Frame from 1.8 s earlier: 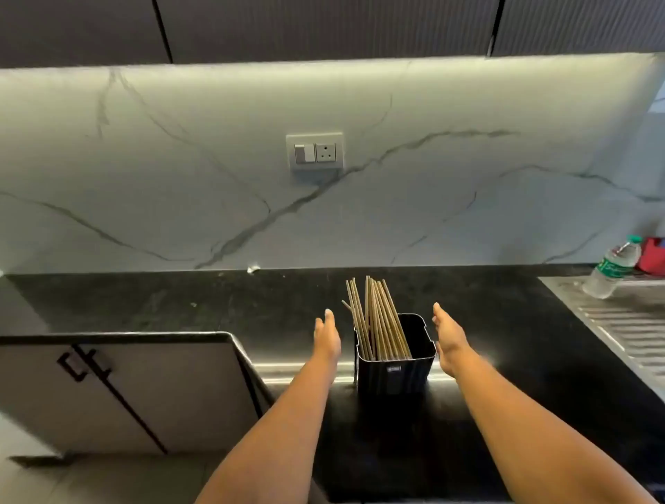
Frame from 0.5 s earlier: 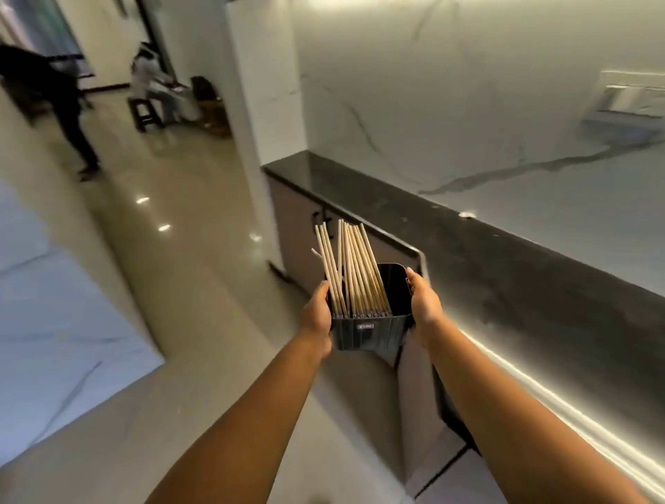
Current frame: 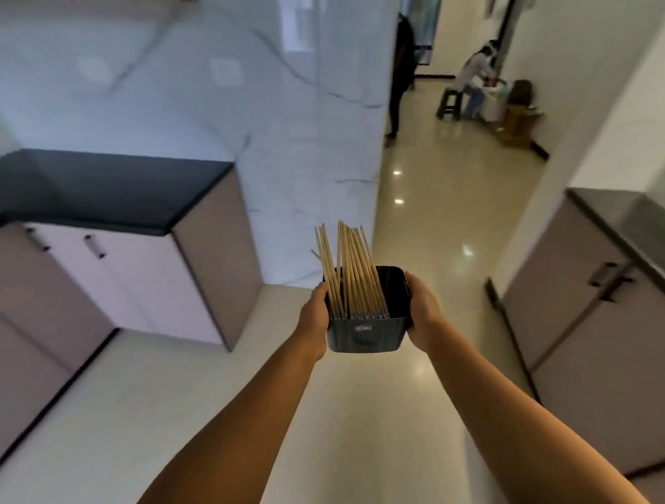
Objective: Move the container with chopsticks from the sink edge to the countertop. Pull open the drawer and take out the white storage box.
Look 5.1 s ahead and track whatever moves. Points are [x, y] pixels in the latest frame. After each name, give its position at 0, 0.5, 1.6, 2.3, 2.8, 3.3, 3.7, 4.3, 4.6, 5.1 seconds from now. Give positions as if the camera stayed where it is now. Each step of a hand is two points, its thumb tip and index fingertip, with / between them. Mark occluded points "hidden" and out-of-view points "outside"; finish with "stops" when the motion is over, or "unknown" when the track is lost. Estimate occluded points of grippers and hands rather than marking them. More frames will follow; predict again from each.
dark ribbed chopstick container: [368, 318] [63, 371] outside outside outside stops
left hand: [325, 285]/[347, 289] outside outside outside outside outside outside outside outside outside
right hand: [402, 275]/[378, 285] [63, 311]/[58, 326] outside outside outside outside outside outside outside outside

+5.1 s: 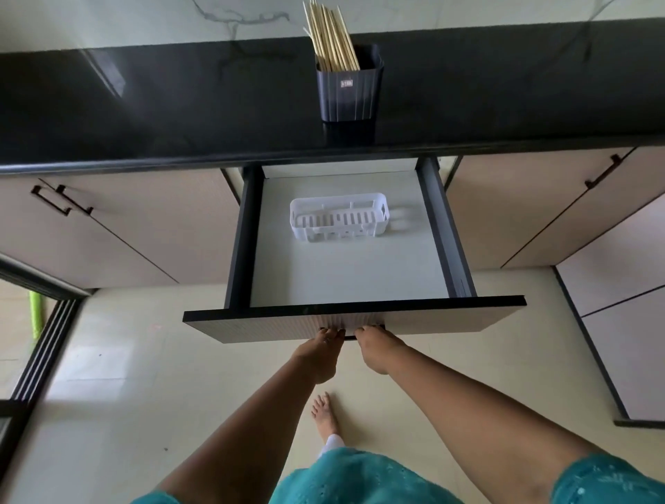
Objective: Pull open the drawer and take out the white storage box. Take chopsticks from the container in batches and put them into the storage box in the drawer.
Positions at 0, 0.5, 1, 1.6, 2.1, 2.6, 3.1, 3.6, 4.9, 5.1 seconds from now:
white slotted storage box: [339, 217] [339, 217] [339, 217] [344, 252] [345, 258] [344, 247] stops
bunch of wooden chopsticks: hidden hidden hidden hidden hidden hidden hidden [320, 28] [319, 43] [320, 42]
left hand: [326, 355]/[339, 325] [343, 390]/[343, 360] [331, 237]/[325, 234] [292, 237]/[293, 232] [296, 252]/[295, 246] [319, 182]/[301, 167] [328, 46]/[330, 38] [322, 57]/[326, 56] [319, 65]/[332, 50] [320, 54]/[332, 43]
right hand: [370, 342]/[361, 340] [371, 373]/[368, 364] [351, 233]/[355, 241] [387, 224]/[393, 221] [401, 248]/[394, 252] [389, 184]/[393, 178] [360, 56]/[364, 50] [342, 72]/[349, 77] [338, 80]/[337, 71] [331, 75]/[343, 65]

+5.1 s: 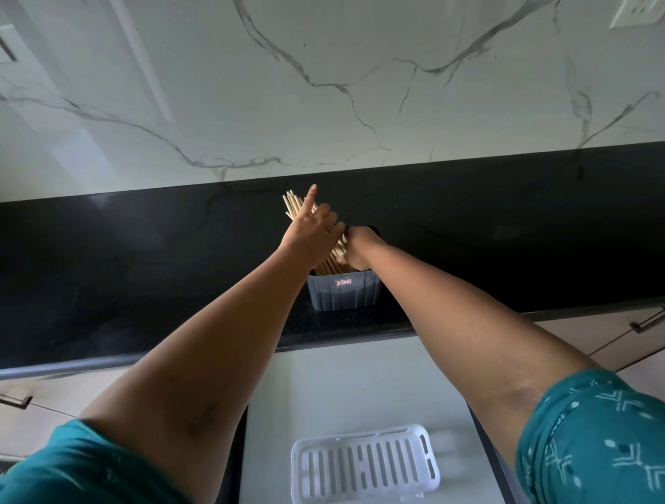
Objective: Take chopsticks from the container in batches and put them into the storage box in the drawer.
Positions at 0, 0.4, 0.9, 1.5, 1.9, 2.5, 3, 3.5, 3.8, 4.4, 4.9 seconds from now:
bunch of wooden chopsticks: [320, 228] [339, 222] [315, 278] [363, 466] [357, 474] [359, 480] stops
left hand: [320, 236]/[333, 221] [315, 214]/[331, 199] [283, 298]/[279, 290] [347, 499]/[333, 458] outside/[324, 484] outside/[331, 456] outside/[341, 460] [345, 324]/[351, 305] [319, 240]/[322, 222] [302, 254]/[312, 242] [312, 252]/[315, 243]
right hand: [334, 252]/[345, 235] [340, 234]/[346, 227] [370, 307]/[375, 298] [421, 466]/[406, 451] [418, 471]/[401, 450] [380, 475]/[385, 463] [381, 464]/[386, 463] [353, 324]/[354, 316] [337, 247]/[338, 235] [342, 254]/[338, 241] [333, 252]/[341, 235]

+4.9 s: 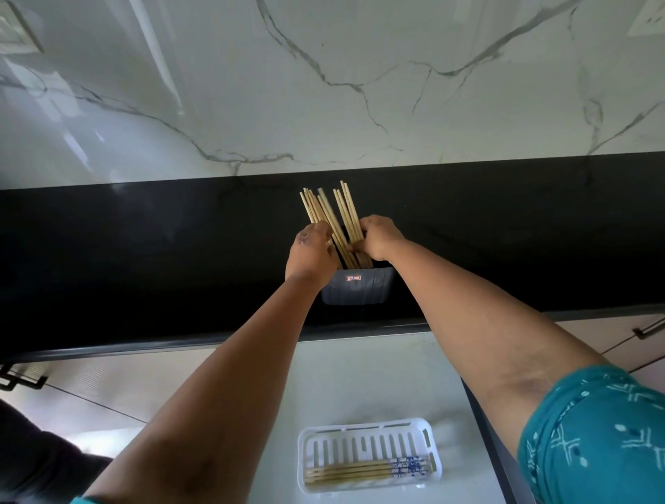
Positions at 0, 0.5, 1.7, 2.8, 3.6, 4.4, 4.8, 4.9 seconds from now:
bunch of wooden chopsticks: [353, 221] [360, 208] [369, 447] [361, 442] [366, 453] hidden hidden hidden
left hand: [326, 246]/[329, 237] [366, 201]/[339, 199] [293, 437]/[291, 423] [352, 492]/[335, 439] [359, 485]/[348, 436] [334, 272]/[333, 258] [313, 246]/[319, 231] [314, 247]/[323, 231]
right hand: [346, 247]/[354, 231] [356, 211]/[355, 219] [442, 453]/[425, 436] [404, 448]/[392, 423] [390, 447]/[393, 448] [342, 276]/[348, 268] [348, 256]/[354, 260] [347, 254]/[350, 260]

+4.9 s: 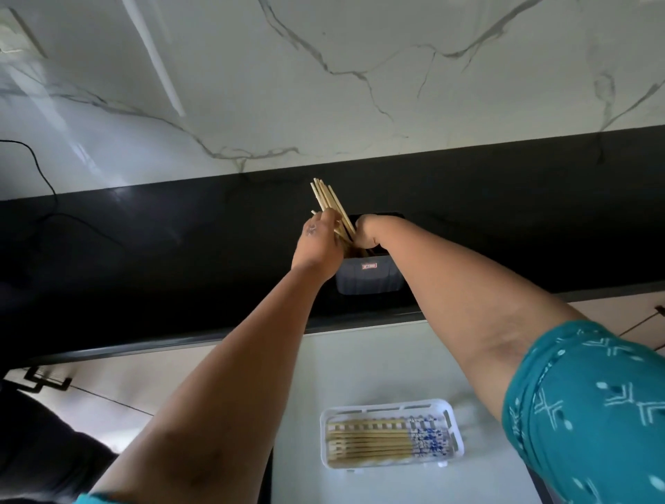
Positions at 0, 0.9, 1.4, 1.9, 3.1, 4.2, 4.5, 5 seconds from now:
bunch of wooden chopsticks: hidden [361, 209] [351, 169] [369, 378] [376, 435] [377, 431] stops
left hand: [328, 236]/[336, 219] [343, 241]/[337, 230] [377, 146]/[367, 158] [355, 365]/[378, 367] [323, 435]/[323, 430] [320, 435]/[326, 436] stops
right hand: [361, 243]/[365, 248] [360, 238]/[369, 230] [365, 193]/[364, 200] [426, 393]/[422, 378] [422, 431]/[407, 413] [418, 433]/[402, 423] [427, 429]/[403, 412] [446, 444]/[424, 429]

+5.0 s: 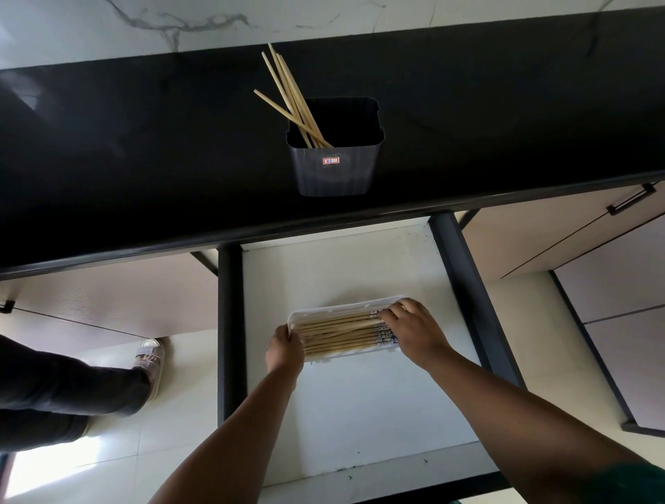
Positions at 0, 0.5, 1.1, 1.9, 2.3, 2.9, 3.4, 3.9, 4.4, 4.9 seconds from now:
bunch of wooden chopsticks: hidden hidden hidden [292, 92] [290, 103] [317, 36] [322, 246] [346, 336] [338, 328] [341, 327]
left hand: [289, 334]/[296, 334] [288, 324]/[296, 338] [297, 329]/[287, 320] [275, 103]/[249, 75] [291, 126]/[277, 116] [313, 30]/[281, 26] [293, 235]/[301, 229] [302, 331]/[307, 332] [302, 323]/[294, 336] [291, 331]/[295, 333]
right hand: [407, 333]/[389, 322] [409, 338]/[399, 323] [390, 327]/[382, 315] [325, 125]/[329, 118] [315, 142]/[315, 139] [303, 52]/[302, 62] [376, 253]/[374, 240] [377, 338]/[375, 315] [362, 332]/[368, 309] [381, 321]/[373, 310]

